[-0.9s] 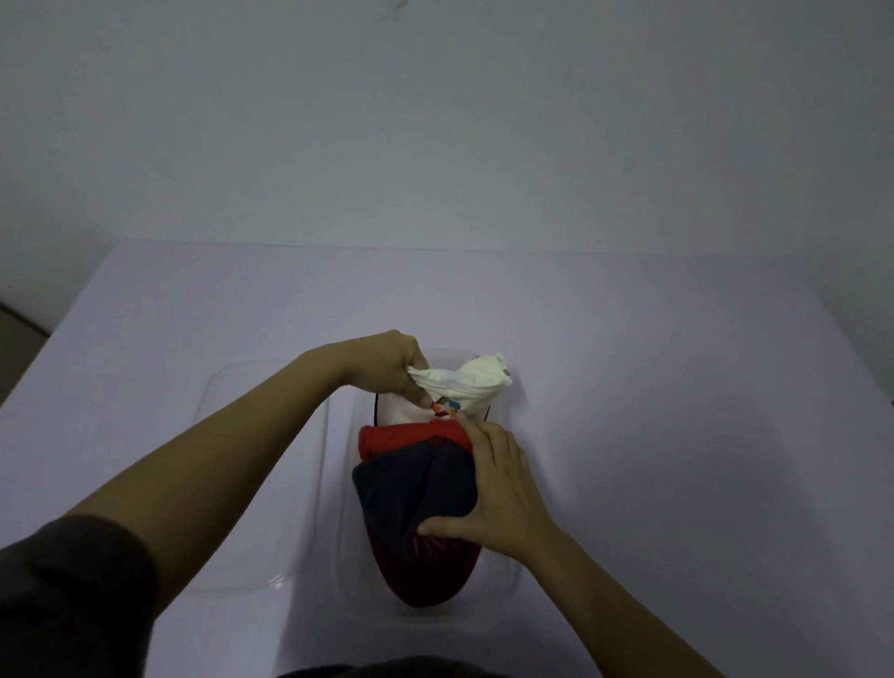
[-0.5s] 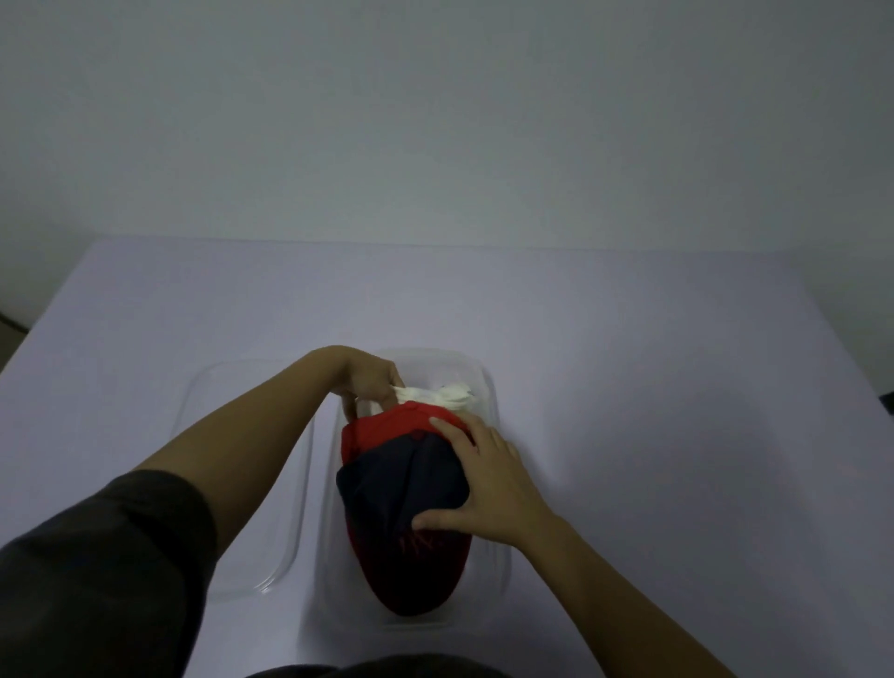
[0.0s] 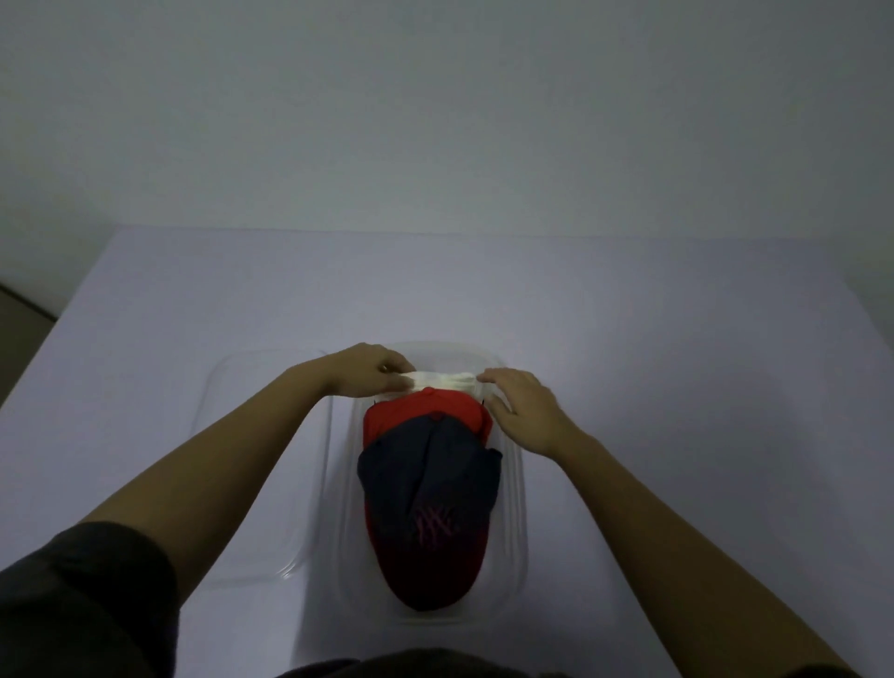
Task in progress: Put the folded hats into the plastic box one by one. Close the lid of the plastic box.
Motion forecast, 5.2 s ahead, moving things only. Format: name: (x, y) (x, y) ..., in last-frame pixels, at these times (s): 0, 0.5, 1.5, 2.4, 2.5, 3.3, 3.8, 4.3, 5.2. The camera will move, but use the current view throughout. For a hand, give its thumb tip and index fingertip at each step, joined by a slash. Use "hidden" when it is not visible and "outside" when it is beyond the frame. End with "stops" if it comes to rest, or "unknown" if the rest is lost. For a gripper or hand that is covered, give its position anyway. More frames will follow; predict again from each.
clear plastic lid: (261, 468) (261, 468) (261, 468) (261, 468) (261, 468) (261, 468) (261, 468) (258, 460) (278, 404)
left hand: (413, 382)/(418, 376) (398, 358)/(401, 351) (392, 385)/(397, 376) (355, 397)/(363, 375) (367, 447)/(375, 422) (401, 481)/(376, 444) (243, 469)/(216, 439) (181, 506)/(149, 520) (156, 466)/(144, 448)
right hand: (488, 396)/(479, 376) (476, 365)/(476, 358) (415, 462)/(462, 395) (497, 443)/(516, 407) (505, 471)/(502, 429) (446, 490)/(482, 432) (328, 513)/(350, 440) (236, 573)/(265, 499) (301, 425)/(380, 375)

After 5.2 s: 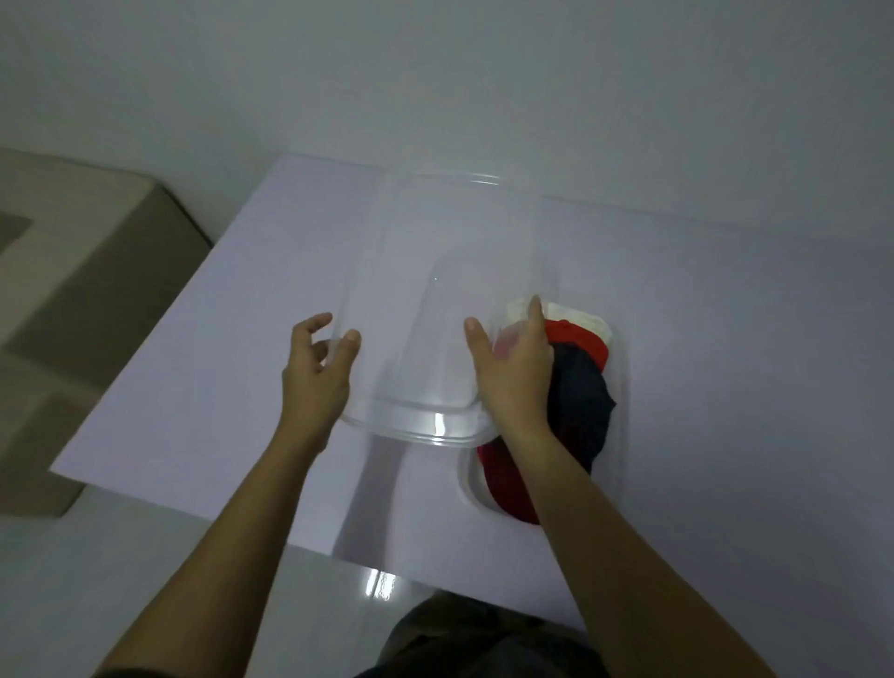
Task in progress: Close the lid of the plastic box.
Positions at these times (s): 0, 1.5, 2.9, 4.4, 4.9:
white folded hat: (570, 315) (570, 315) (570, 315) (569, 312) (715, 233)
red cap: (574, 335) (574, 335) (574, 335) (560, 334) (689, 250)
navy cap with dark red brim: (570, 419) (570, 419) (570, 419) (541, 422) (595, 270)
clear plastic lid: (436, 308) (548, 396) (547, 398) (535, 399) (600, 262)
clear plastic box: (549, 414) (549, 414) (549, 414) (540, 412) (608, 284)
left hand: (349, 329)/(334, 316) (492, 412)/(472, 377) (499, 410)/(480, 380) (476, 460)/(432, 463) (529, 290)/(515, 295)
right hand: (471, 320)/(536, 296) (603, 425)/(638, 396) (600, 417)/(629, 411) (612, 321)/(621, 338) (713, 269)/(745, 290)

